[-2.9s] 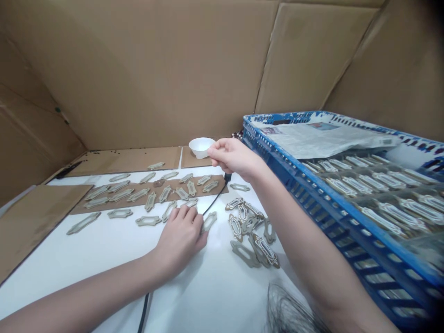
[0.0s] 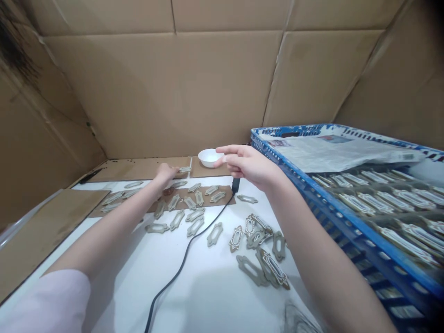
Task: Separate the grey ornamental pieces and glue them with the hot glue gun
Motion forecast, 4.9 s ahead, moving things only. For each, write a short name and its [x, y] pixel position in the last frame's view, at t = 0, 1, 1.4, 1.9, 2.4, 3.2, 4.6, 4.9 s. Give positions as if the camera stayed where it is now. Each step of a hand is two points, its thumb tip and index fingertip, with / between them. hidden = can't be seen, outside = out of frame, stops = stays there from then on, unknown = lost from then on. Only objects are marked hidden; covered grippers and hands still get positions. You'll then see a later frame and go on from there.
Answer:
grey ornamental piece: [247, 199] [256, 192] [194, 181] [187, 179] [183, 181] [183, 180] [182, 180] [161, 174]
left hand: [182, 171]/[177, 173] [246, 197]/[245, 195] [193, 183]/[195, 179] [191, 187]/[190, 174] [191, 190]/[189, 175] [188, 190]/[186, 176] [186, 186]/[185, 176] [162, 178]/[158, 172]
right hand: [224, 163]/[216, 153] [228, 147]/[227, 153] [202, 175]/[212, 181] [192, 179]/[203, 183] [191, 182]/[195, 183] [193, 185]/[191, 182] [194, 191]/[187, 185] [201, 175]/[211, 178]

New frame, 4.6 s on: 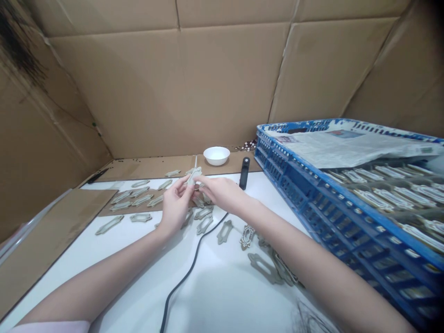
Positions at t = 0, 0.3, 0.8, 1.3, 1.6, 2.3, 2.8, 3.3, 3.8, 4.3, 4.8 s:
grey ornamental piece: [194, 178] [168, 172] [155, 183] hidden hidden hidden hidden hidden hidden hidden hidden
grey ornamental piece: [247, 237] [247, 237] [247, 237] [247, 237] [242, 236] [209, 196] [209, 197] [208, 194] [222, 208] [245, 212] hidden
left hand: [196, 184]/[193, 174] [169, 177]/[165, 171] [159, 181]/[152, 181] [236, 243]/[230, 225] [243, 256]/[247, 243] [209, 197]/[216, 198] [207, 196]/[212, 197] [207, 197]/[210, 194] [221, 207]/[222, 200] [242, 213]/[248, 213] [258, 226]/[254, 222]
right hand: [203, 188]/[196, 182] [210, 172]/[221, 175] [220, 176]/[219, 172] [224, 178]/[217, 171] [222, 178]/[214, 175] [220, 186]/[219, 190] [215, 191]/[215, 189] [211, 185]/[217, 182] [219, 148]/[234, 161] [220, 144]/[233, 159] [226, 138]/[240, 156]

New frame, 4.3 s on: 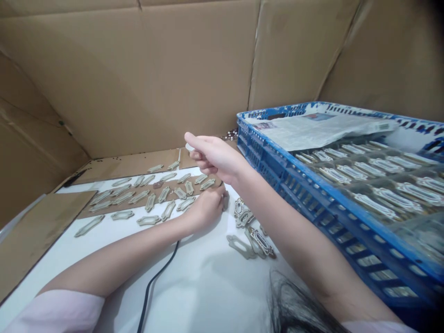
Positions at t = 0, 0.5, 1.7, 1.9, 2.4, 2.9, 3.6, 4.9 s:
grey ornamental piece: hidden hidden [187, 221] [174, 215] [159, 208] [165, 205] [163, 202] [162, 207]
left hand: [221, 200]/[227, 200] [232, 211]/[231, 207] [201, 221]/[205, 209] [181, 215]/[184, 204] [165, 208]/[168, 207] [167, 208]/[170, 200] [167, 208]/[167, 201] [170, 213]/[166, 202]
right hand: [184, 134]/[199, 148] [187, 127]/[205, 145] [171, 173]/[189, 169] [170, 177]/[183, 173] [166, 201]/[180, 210] [177, 198]/[180, 204] [178, 198]/[175, 199] [175, 200]/[174, 196]

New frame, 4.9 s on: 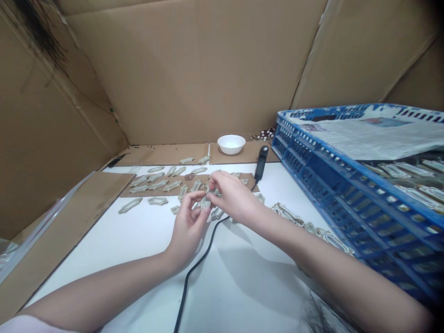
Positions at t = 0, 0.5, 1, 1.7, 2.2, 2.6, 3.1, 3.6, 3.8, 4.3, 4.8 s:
grey ornamental piece: [206, 200] [206, 199] [205, 198] [218, 160] [222, 161] stops
grey ornamental piece: hidden hidden hidden hidden hidden hidden hidden hidden [279, 226] [251, 188] [220, 178]
left hand: [210, 206]/[206, 195] [209, 205]/[205, 193] [206, 200]/[206, 193] [219, 161]/[218, 160] [248, 179]/[246, 181] [273, 212]/[262, 197] [286, 220]/[278, 207] [283, 233]/[284, 214] [284, 234]/[282, 220] [244, 188]/[248, 188] [220, 167]/[221, 177]
right hand: [214, 194]/[214, 190] [209, 190]/[218, 184] [206, 193]/[215, 190] [259, 140]/[248, 135] [264, 132]/[262, 129] [262, 134]/[256, 136] [263, 134]/[260, 133] [257, 136]/[255, 140] [253, 140]/[251, 143] [245, 151]/[243, 152] [235, 163]/[234, 166]

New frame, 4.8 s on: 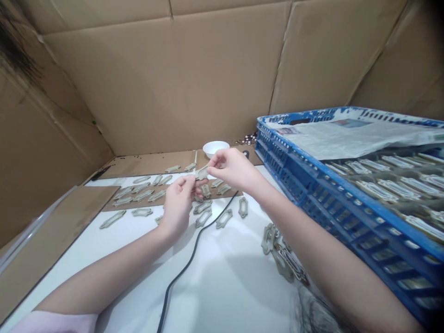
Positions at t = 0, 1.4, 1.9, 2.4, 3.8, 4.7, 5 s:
grey ornamental piece: [198, 186] [203, 179] hidden hidden hidden [256, 192] [256, 192]
grey ornamental piece: [270, 211] [270, 211] [270, 211] [271, 209] [212, 185] [225, 189] [266, 207]
left hand: [197, 176]/[199, 185] [209, 186]/[210, 181] unknown
right hand: [212, 171]/[211, 173] [208, 176]/[217, 174] [229, 149]/[215, 137] [236, 125]/[233, 133] [218, 187]/[222, 190] [232, 149]/[226, 150] [242, 145]/[227, 136]

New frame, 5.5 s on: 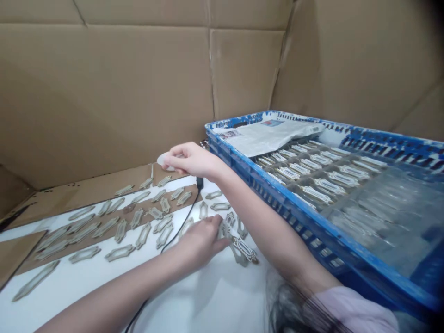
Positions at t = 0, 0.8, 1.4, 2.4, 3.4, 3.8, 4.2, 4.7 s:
grey ornamental piece: [223, 231] [137, 230] [156, 252] [163, 263] [153, 264] [155, 249] [174, 264] [205, 238]
left hand: [228, 243]/[223, 232] [119, 239]/[122, 237] [150, 264]/[156, 247] [156, 274]/[162, 257] [150, 273]/[156, 255] [144, 263]/[148, 246] [169, 276]/[172, 266] [199, 247]/[198, 244]
right hand: [163, 163]/[166, 172] [138, 231]/[145, 234] [160, 251]/[163, 250] [169, 264]/[171, 267] [155, 258]/[162, 256] [187, 212]/[193, 214] [242, 215]/[233, 214] [235, 203]/[235, 205]

